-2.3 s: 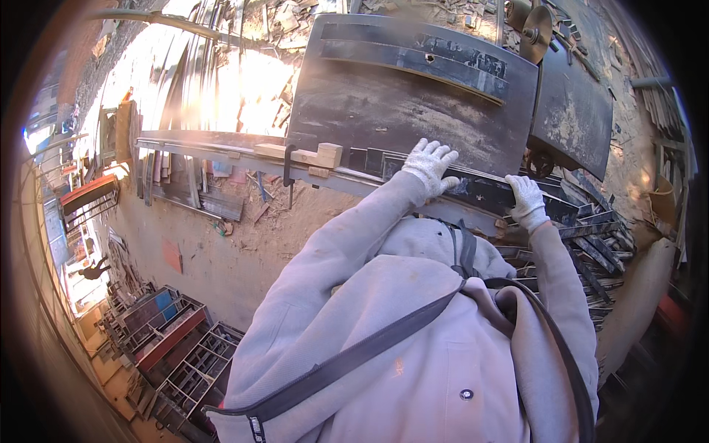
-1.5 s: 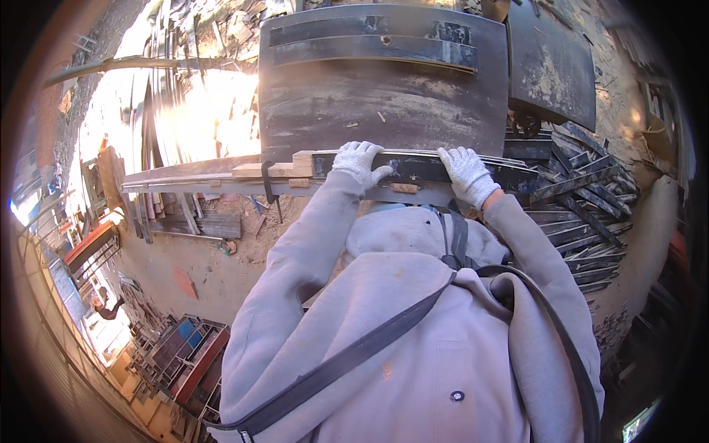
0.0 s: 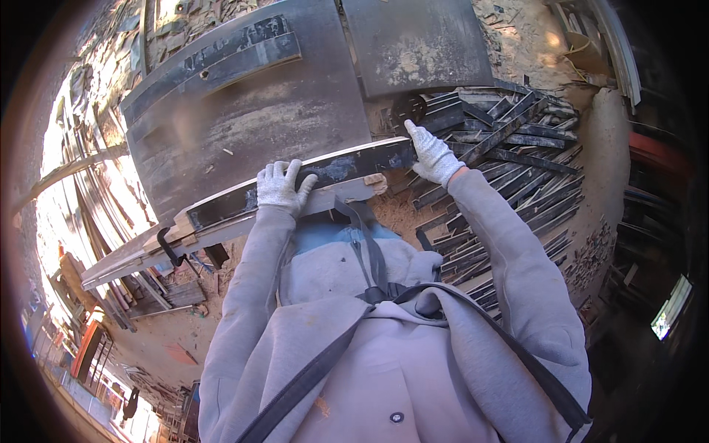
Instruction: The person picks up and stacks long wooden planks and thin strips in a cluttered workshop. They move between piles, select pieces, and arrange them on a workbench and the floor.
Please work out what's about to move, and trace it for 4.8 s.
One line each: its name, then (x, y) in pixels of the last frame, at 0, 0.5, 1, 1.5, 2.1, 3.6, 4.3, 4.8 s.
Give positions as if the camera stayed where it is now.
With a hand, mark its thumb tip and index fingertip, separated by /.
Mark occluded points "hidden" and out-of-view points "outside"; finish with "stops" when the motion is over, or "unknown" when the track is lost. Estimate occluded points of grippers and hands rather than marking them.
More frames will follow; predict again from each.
short stack of black plywood strips: (310, 176) (318, 161) (309, 154) (303, 154) (283, 150) (307, 241) (292, 196) (248, 141)
left hand: (314, 179)/(300, 164) (310, 165)/(293, 153) (308, 155)/(292, 145) (302, 151)/(288, 147) (299, 140)/(284, 135) (313, 253)/(307, 223) (289, 210)/(289, 172) (225, 166)/(206, 129)
right hand: (414, 160)/(408, 121) (419, 147)/(408, 114) (415, 132)/(406, 115) (414, 131)/(409, 117) (416, 175)/(434, 144) (456, 226)/(448, 221) (395, 183)/(396, 177) (335, 197)/(349, 189)

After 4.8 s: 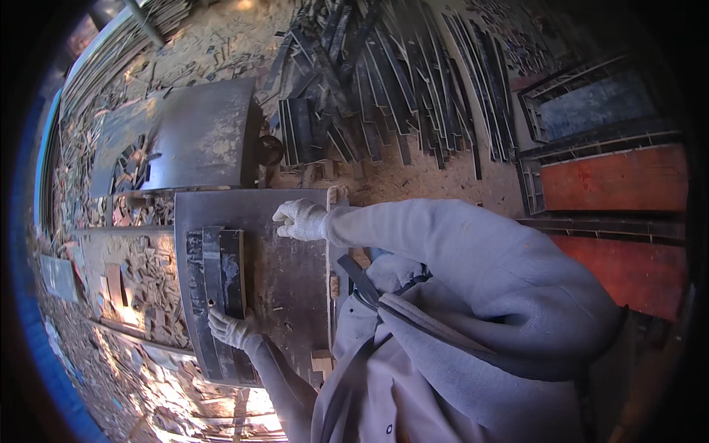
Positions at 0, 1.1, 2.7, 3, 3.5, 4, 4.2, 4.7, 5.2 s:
short stack of black plywood strips: (230, 282) hidden hidden hidden hidden (205, 282) stops
long black plywood plank: hidden (524, 137) (526, 145) (551, 137) (519, 180) (509, 220) (471, 234) (397, 197) (391, 137)
long black plywood plank: hidden (511, 269) (512, 308) (526, 305) (521, 182) (493, 122) (410, 125) (402, 208) (417, 131)
left hand: (244, 307)/(207, 308) (448, 217)/(441, 215) (500, 182)/(493, 181) (515, 191)/(506, 187) (442, 216)/(437, 215) (423, 215)/(420, 207) (379, 235)/(372, 201) (408, 276)/(332, 246) (443, 145)/(404, 110)
right hand: (279, 231)/(282, 218) (472, 294)/(472, 297) (508, 309)/(506, 312) (520, 326)/(520, 327) (536, 307)/(540, 292) (522, 219)/(520, 236) (521, 208)/(519, 221) (477, 174)/(478, 176) (383, 215)/(356, 160)

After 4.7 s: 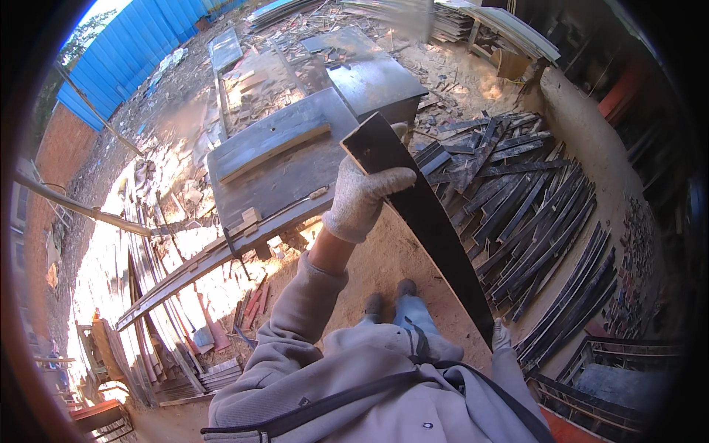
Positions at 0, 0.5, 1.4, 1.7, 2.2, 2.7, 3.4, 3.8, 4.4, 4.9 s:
long black plywood plank: (434, 230) (470, 163) (359, 94) (329, 30) (361, 68) (369, 157) (368, 169) (372, 157) stops
long black plywood plank: (432, 224) (483, 148) (361, 99) (312, 87) (360, 115) (364, 149) (366, 165) (372, 158) stops
left hand: (407, 175)/(395, 130) (491, 171)/(486, 134) (338, 83)/(336, 59) (210, 73)/(203, 65) (185, 151)/(183, 144) (316, 189)/(309, 180) (321, 206)/(317, 194) (318, 207)/(312, 193) (327, 190)/(321, 180) (324, 184)/(320, 177)
right hand: (492, 317)/(490, 325) (414, 235)/(438, 190) (373, 185)/(383, 161) (340, 180)/(342, 147) (411, 163)/(402, 146) (436, 151)/(422, 139) (425, 173)/(410, 159) (431, 162)/(419, 151) (430, 160)/(414, 146) (429, 156)/(414, 141)

